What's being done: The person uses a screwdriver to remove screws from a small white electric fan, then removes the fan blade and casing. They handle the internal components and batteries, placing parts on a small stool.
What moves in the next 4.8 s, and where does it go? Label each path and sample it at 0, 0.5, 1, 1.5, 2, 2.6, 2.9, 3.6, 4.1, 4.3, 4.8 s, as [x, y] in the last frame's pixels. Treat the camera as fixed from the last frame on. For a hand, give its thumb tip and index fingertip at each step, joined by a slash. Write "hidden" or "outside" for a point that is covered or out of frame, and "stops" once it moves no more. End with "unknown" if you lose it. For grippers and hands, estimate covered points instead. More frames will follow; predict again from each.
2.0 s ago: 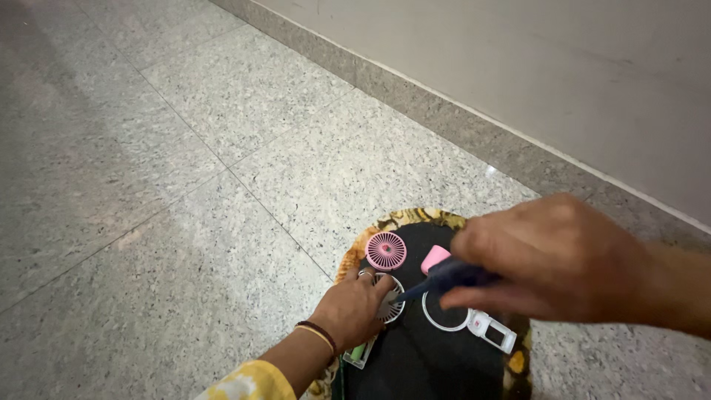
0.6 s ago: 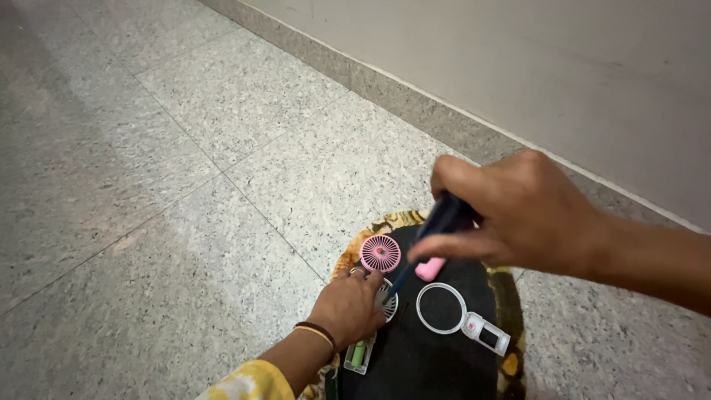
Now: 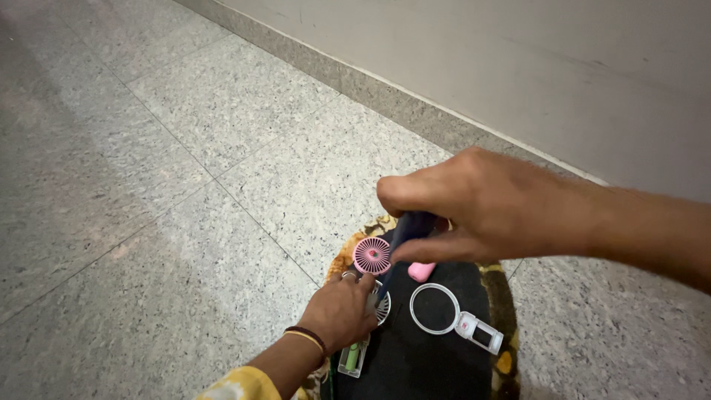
blue screwdriver: [402, 242] [419, 272] [426, 288] [421, 306] [417, 312] [423, 316] [431, 318] [408, 301] [398, 264] [402, 251] [387, 251]
left hand: [372, 316]/[363, 282] [372, 319]/[363, 279] [370, 321]/[364, 286] [373, 316]/[364, 283] [368, 302]/[364, 273] [369, 306]/[365, 274] [369, 307]/[367, 271] [369, 314]/[370, 273] [369, 312]/[370, 267] [369, 311]/[370, 269] [377, 308]/[364, 268]
right hand: [386, 270]/[403, 228] [431, 289]/[441, 264] [448, 305]/[473, 285] [444, 334]/[475, 314] [438, 353]/[463, 328] [450, 357]/[467, 333] [459, 356]/[477, 331] [420, 316]/[442, 292] [393, 291]/[399, 254] [430, 283]/[426, 238] [411, 244]/[360, 224]

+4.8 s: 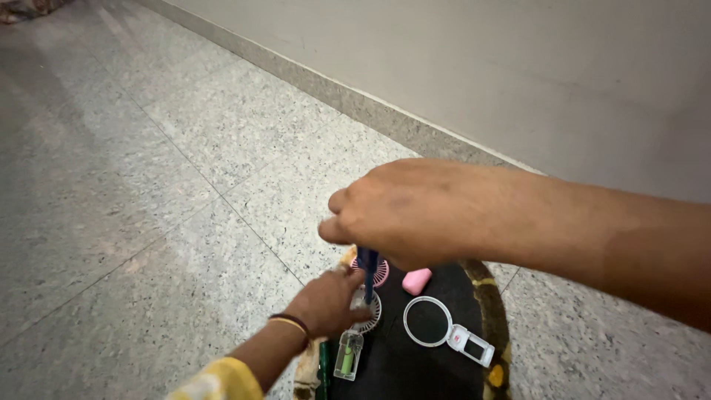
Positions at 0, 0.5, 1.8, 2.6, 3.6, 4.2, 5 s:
blue screwdriver: [368, 259] [352, 233] [326, 223] [286, 234] [344, 211] [350, 217] [359, 219]
small white fan body with green battery: [358, 323] [340, 321] [344, 327] [340, 324] [341, 321] [346, 316] [347, 316]
left hand: [371, 317]/[359, 278] [367, 246]/[357, 204] [331, 235]/[320, 185] [276, 209]/[255, 168] [351, 336]/[319, 297] [364, 330]/[339, 275] [361, 334]/[341, 276]
right hand: [389, 252]/[344, 235] [355, 236]/[324, 173] [372, 329]/[326, 295] [356, 298]/[324, 260] [342, 216]/[336, 191] [350, 220]/[342, 191] [361, 223]/[353, 195]

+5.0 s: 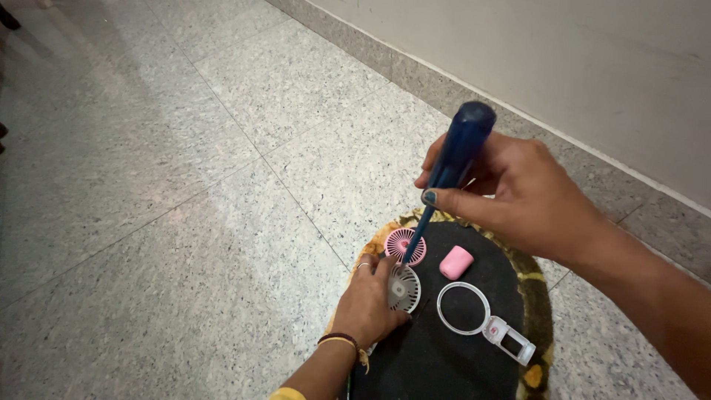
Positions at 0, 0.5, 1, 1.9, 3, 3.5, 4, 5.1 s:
blue screwdriver: [435, 198] [436, 201] [433, 214] [443, 176] [587, 175] [538, 249] outside [507, 70]
small white fan body with green battery: [394, 300] [395, 301] [395, 302] [406, 324] stops
left hand: [406, 321]/[391, 257] [407, 320]/[392, 259] [407, 321]/[394, 257] [476, 185]/[478, 168] outside/[656, 139] [678, 163]/[597, 185] outside [568, 63]/[545, 90]
right hand: [439, 202]/[431, 171] [441, 207]/[433, 172] [443, 223]/[432, 189] [469, 154]/[478, 141] unknown

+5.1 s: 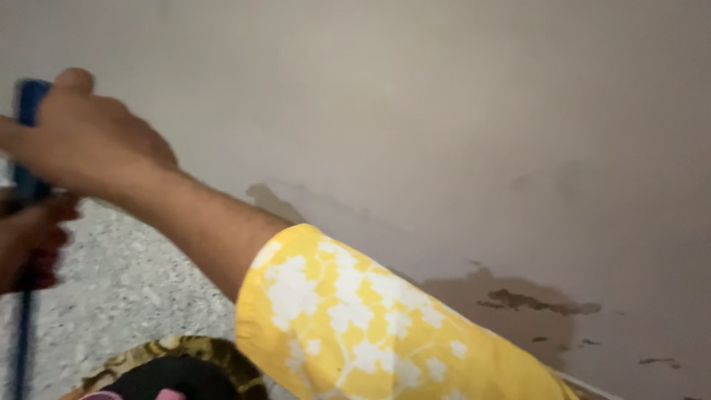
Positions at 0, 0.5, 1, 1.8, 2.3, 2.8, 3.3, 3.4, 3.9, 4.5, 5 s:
blue screwdriver: [28, 211] [12, 279] outside outside outside outside [5, 375] [7, 376] outside [10, 395] outside
left hand: [86, 201]/[92, 218] [26, 241]/[44, 252] outside/[8, 349] outside outside outside outside outside outside outside outside
right hand: outside/[77, 99] outside outside outside outside outside outside/[5, 324] outside/[8, 324] outside [2, 372]/[20, 346] [19, 391]/[33, 361]

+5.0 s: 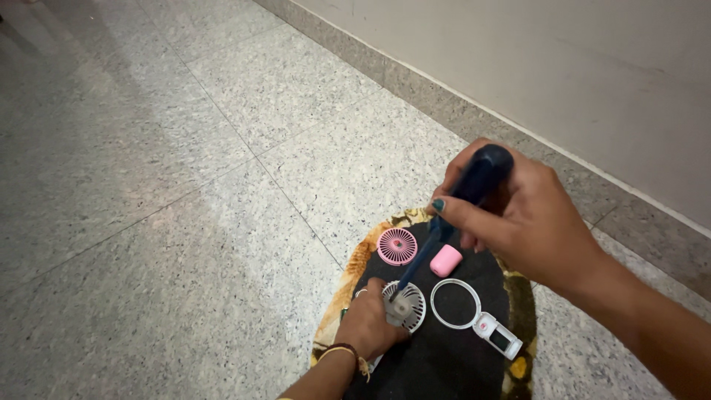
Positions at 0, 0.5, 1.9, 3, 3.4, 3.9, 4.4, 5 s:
blue screwdriver: [442, 228] [445, 237] [445, 236] [437, 253] [434, 254] [431, 255] [425, 249] [426, 234]
left hand: [406, 335]/[381, 289] [393, 317]/[382, 294] [384, 287]/[385, 296] [384, 280]/[383, 297] stops
right hand: [447, 212]/[452, 194] [452, 249]/[444, 226] [454, 245]/[461, 215] [447, 271]/[444, 236] [439, 271]/[439, 238] [425, 253]/[460, 248] [428, 249]/[456, 241] [414, 222]/[436, 160]

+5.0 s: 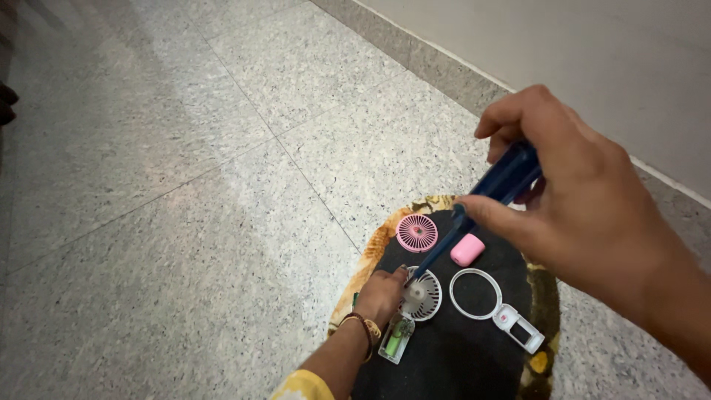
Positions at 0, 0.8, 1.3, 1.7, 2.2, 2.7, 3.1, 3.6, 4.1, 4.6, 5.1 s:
blue screwdriver: [467, 219] [455, 227] [456, 226] [457, 236] [451, 234] [457, 233] [452, 219] [455, 217] [453, 212] [479, 223] [542, 206]
right hand: [454, 205]/[482, 140] [458, 217]/[470, 197] [457, 216]/[471, 187] [447, 214]/[499, 205] [452, 131]/[452, 181] [447, 134]/[471, 154] [443, 112]/[463, 105] [452, 110]/[448, 141] [461, 175]/[491, 170] [518, 216]/[520, 189] [579, 223]/[575, 216]

